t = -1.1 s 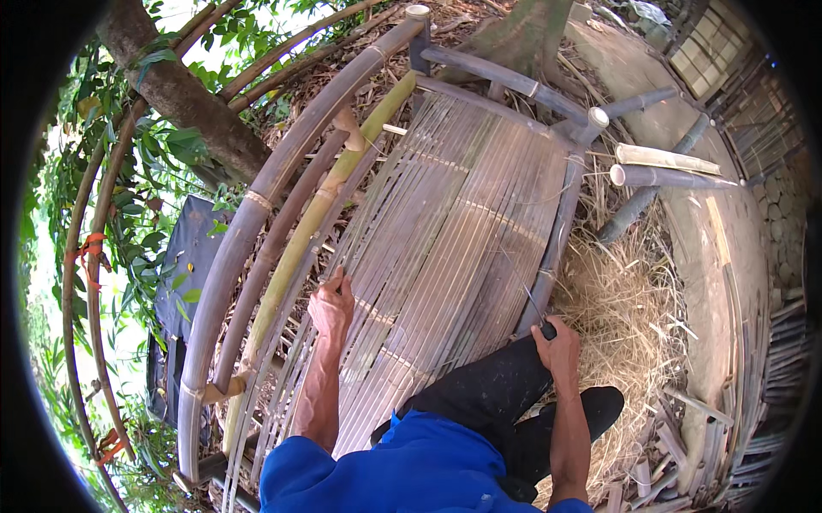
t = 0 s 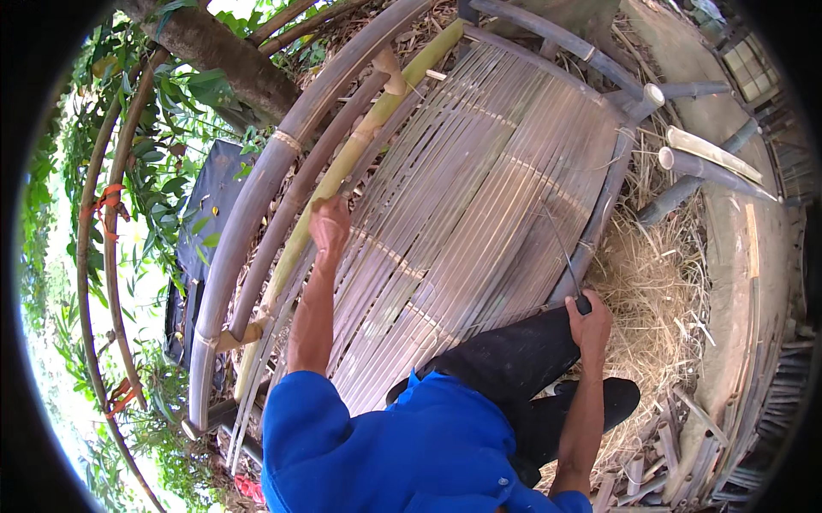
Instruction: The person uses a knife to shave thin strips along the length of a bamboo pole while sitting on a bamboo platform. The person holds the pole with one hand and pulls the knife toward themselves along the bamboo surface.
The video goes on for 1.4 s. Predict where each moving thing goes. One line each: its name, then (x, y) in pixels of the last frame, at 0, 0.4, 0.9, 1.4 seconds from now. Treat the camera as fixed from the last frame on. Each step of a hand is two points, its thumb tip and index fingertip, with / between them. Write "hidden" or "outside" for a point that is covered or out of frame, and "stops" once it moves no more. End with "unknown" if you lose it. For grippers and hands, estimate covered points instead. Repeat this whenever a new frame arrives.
long knife with black handle: (568, 260) (566, 260) (579, 259) (645, 327)
long thin bamboo strip: (312, 253) (302, 257) (288, 236) (528, 99)
left hand: (342, 202)/(340, 203) (303, 240)/(299, 254) (300, 227)/(296, 235) (508, 89)/(484, 84)
right hand: (570, 300)/(585, 293) (571, 299)/(585, 293) (577, 303)/(590, 298) (612, 368)/(624, 366)

